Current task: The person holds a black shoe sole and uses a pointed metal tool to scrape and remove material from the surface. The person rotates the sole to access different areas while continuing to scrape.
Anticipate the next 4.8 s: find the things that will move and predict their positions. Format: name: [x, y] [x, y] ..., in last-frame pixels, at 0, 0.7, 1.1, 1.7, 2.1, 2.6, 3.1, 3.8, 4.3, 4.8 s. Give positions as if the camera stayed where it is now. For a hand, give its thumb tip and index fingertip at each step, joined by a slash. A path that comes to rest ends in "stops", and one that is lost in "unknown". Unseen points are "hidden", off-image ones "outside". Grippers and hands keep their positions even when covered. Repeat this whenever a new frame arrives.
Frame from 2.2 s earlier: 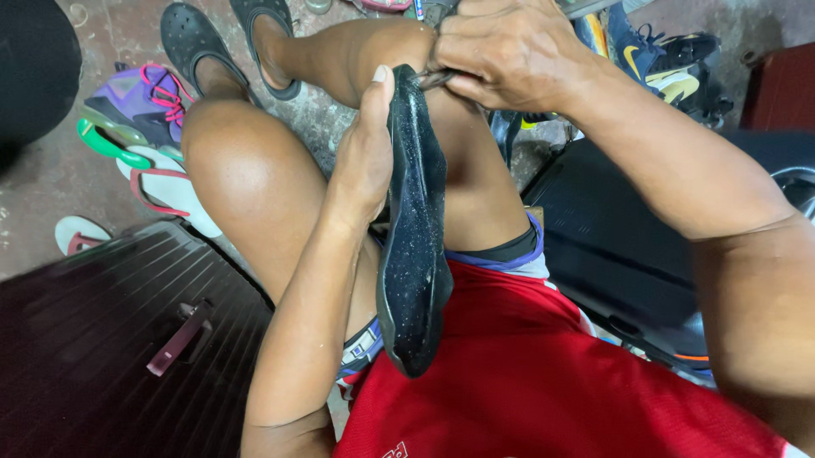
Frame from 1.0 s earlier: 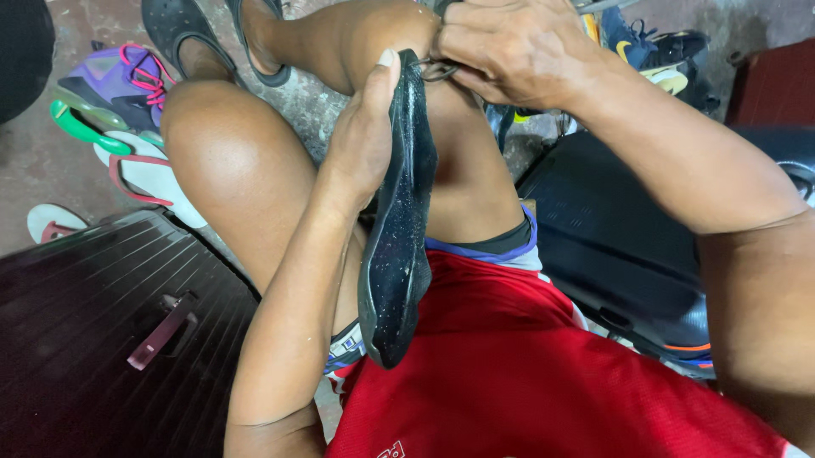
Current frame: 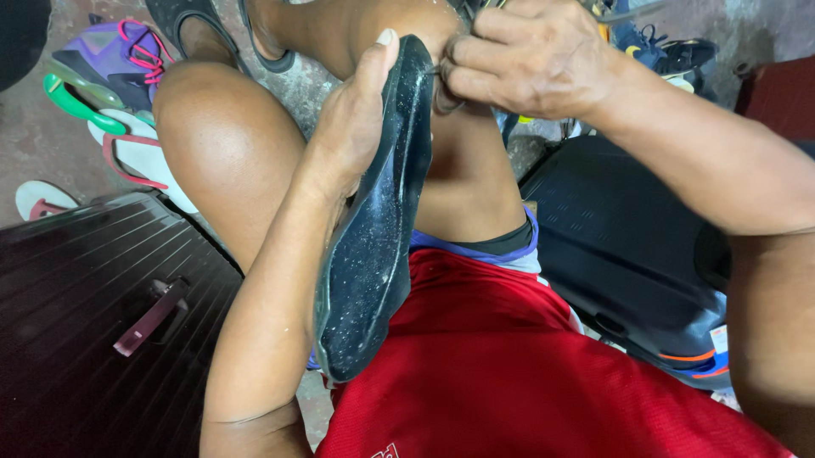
black shoe sole: [382, 210] [376, 211] [371, 205] stops
metal scissors: [447, 79] [446, 76] [439, 67] [445, 70] [454, 76] [448, 70] [446, 61] [452, 56] [455, 65] [445, 73]
right hand: [466, 77]/[471, 67] [455, 78]/[458, 70] [448, 79]/[457, 69] [461, 86]/[468, 69] [474, 74]/[482, 68] [474, 80]/[480, 71] [465, 70]/[470, 58] [474, 55]/[483, 54] [467, 64]/[483, 57] [467, 88]/[466, 77]

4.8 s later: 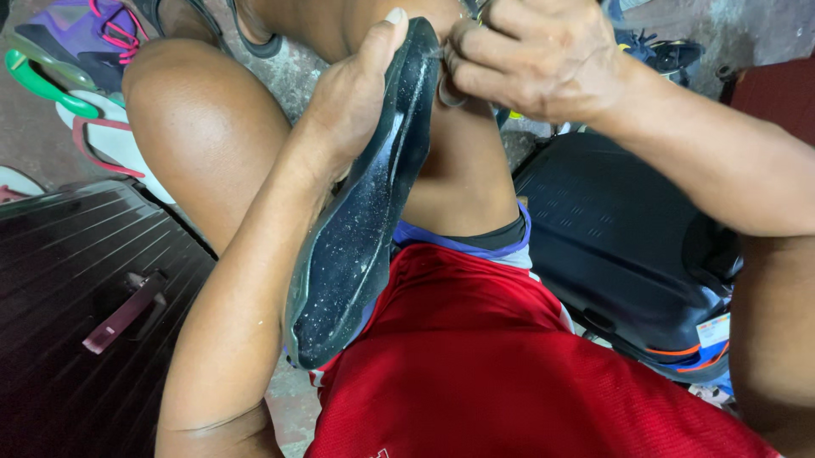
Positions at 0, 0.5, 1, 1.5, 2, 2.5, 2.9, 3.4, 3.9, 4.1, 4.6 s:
black shoe sole: [365, 195] [364, 200] [368, 197] [361, 201] [360, 194] [361, 188] [358, 192] [359, 193] [378, 184] [414, 186] [443, 191]
metal scissors: [451, 64] [456, 67] [461, 69] [461, 77] [458, 64] [455, 53] [456, 63] [454, 59] [509, 27] [529, 27] [510, 51]
left hand: [391, 15]/[422, 78] [395, 23]/[427, 80] [395, 21]/[429, 71] [404, 21]/[427, 87] [393, 15]/[424, 86] [385, 10]/[425, 73] [393, 11]/[426, 80] [387, 15]/[408, 75] [365, 5]/[416, 80] [372, 24]/[432, 60] [428, 37]/[414, 13]
right hand: [473, 80]/[472, 68] [477, 80]/[481, 66] [485, 83]/[492, 69] [487, 82]/[487, 68] [485, 82]/[483, 69] [481, 74]/[492, 64] [489, 77]/[491, 66] [473, 78]/[481, 64] [516, 10]/[538, 23] [495, 34]/[484, 26] [471, 62]/[473, 53]

